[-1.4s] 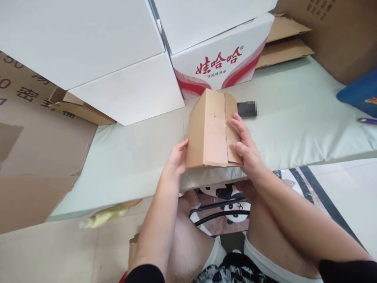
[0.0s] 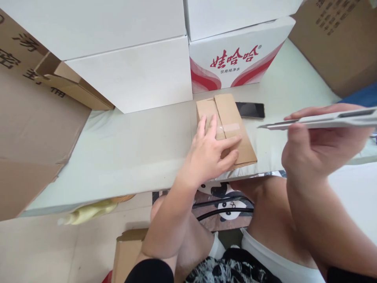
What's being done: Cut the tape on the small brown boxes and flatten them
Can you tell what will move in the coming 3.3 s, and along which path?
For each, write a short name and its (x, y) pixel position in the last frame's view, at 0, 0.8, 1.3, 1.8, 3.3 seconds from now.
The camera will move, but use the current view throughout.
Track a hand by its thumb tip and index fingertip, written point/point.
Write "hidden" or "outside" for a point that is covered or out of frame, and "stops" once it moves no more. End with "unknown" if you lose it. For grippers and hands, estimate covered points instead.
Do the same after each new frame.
small brown cardboard box: (226, 130) (215, 131) (215, 130) (222, 131) (217, 141)
white utility knife: (324, 120) (253, 151) (244, 158) (340, 149) hidden
left hand: (236, 152)/(241, 141) (225, 145)/(215, 121) (216, 141)/(217, 119) (226, 144)/(226, 126) (178, 139)/(178, 119)
right hand: (288, 125)/(307, 119) (236, 145)/(232, 148) (230, 153)/(224, 155) (311, 147)/(322, 149) (248, 137)/(254, 122)

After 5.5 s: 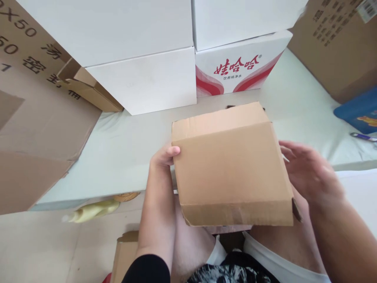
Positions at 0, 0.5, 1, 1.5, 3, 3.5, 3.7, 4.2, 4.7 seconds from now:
small brown cardboard box: (231, 167) (219, 177) (209, 170) (209, 155) (286, 69) stops
small brown box with torn flap: hidden hidden hidden hidden hidden (69, 64) (69, 64) (68, 87) (172, 160)
right hand: (318, 165)/(289, 149) (258, 139)/(240, 147) (262, 132)/(269, 116) (263, 141)/(246, 141) (250, 130)/(254, 131) (128, 156)/(122, 148) (110, 127)/(104, 120) (92, 119)/(93, 118) (200, 189)/(200, 200)

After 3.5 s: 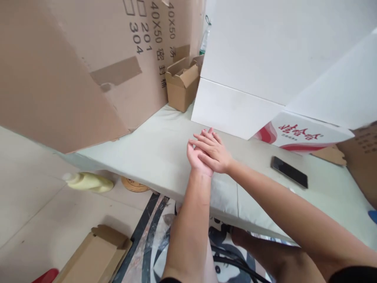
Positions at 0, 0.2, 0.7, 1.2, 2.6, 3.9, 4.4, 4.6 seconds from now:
small brown box with torn flap: (198, 64) (198, 64) (188, 81) (243, 180) (315, 174) (297, 166) (301, 163) (313, 163)
right hand: (197, 154)/(189, 143) (185, 121)/(180, 112) (178, 108)/(176, 107) (286, 226)/(278, 237) (303, 210)/(314, 192) (333, 198)/(319, 176) (319, 187)/(316, 179) (298, 195)/(302, 183)

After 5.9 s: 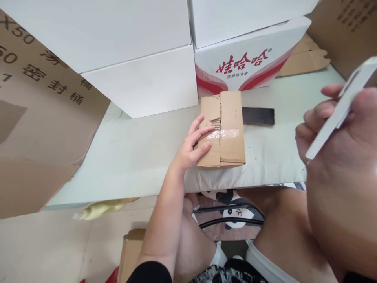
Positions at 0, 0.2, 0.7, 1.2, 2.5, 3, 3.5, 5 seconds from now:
small brown box with torn flap: (221, 130) (222, 129) (230, 131) (232, 134) (233, 135) (230, 133) (226, 132) (230, 131)
white utility knife: (342, 108) (348, 105) (303, 107) (268, 110) (278, 102) (295, 106) hidden (273, 116)
left hand: (211, 146)/(215, 129) (212, 144)/(215, 129) (218, 149)/(224, 132) (221, 150)/(225, 134) (221, 151)/(228, 138) (216, 148)/(223, 137) (217, 145)/(217, 134) (227, 149)/(224, 136)
right hand: (339, 89)/(328, 89) outside/(340, 54) (310, 74)/(290, 95) (280, 89)/(276, 80) (285, 87)/(292, 78) (287, 92)/(294, 79) (231, 129)/(241, 98) (267, 119)/(266, 116)

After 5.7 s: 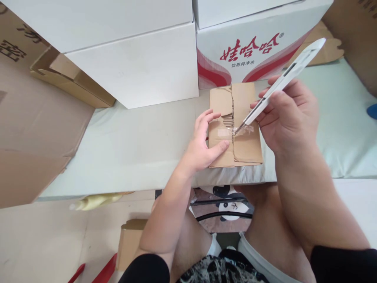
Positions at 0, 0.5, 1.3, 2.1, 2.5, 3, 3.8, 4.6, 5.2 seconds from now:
white utility knife: (282, 84) (289, 93) (274, 88) (286, 82) (285, 83) (287, 101) hidden hidden hidden
left hand: (232, 142)/(220, 116) (234, 143)/(222, 121) (233, 142)/(223, 123) (231, 143)/(223, 124) (232, 143)/(224, 124) (229, 141)/(226, 128) (228, 141)/(229, 125) (228, 140)/(226, 118) (238, 157)/(231, 125)
right hand: (263, 91)/(269, 84) (278, 83)/(285, 91) (253, 97)/(255, 88) (260, 93)/(262, 88) (263, 89)/(269, 88) (281, 95)/(274, 99) (239, 135)/(244, 135) (237, 133)/(234, 106) (234, 134)/(230, 109)

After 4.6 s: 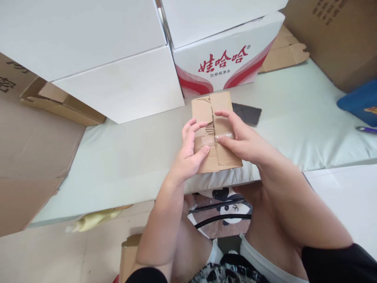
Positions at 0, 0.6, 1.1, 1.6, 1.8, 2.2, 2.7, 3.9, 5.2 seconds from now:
small brown box with torn flap: (216, 132) (212, 132) (210, 132) (207, 133) (207, 132) (208, 131) (207, 131) (207, 131) (207, 135)
white utility knife: hidden hidden hidden (230, 136) (238, 137) (275, 144) (254, 151) (251, 158) (253, 155)
left hand: (210, 147)/(206, 126) (222, 161)/(211, 132) (210, 159)/(207, 133) (207, 160)/(202, 132) (208, 160)/(202, 131) (210, 161)/(202, 131) (211, 160)/(204, 131) (213, 159)/(206, 133) (190, 157)/(183, 128)
right hand: (218, 139)/(213, 115) (215, 140)/(209, 117) (221, 127)/(219, 110) (229, 141)/(233, 144) unknown

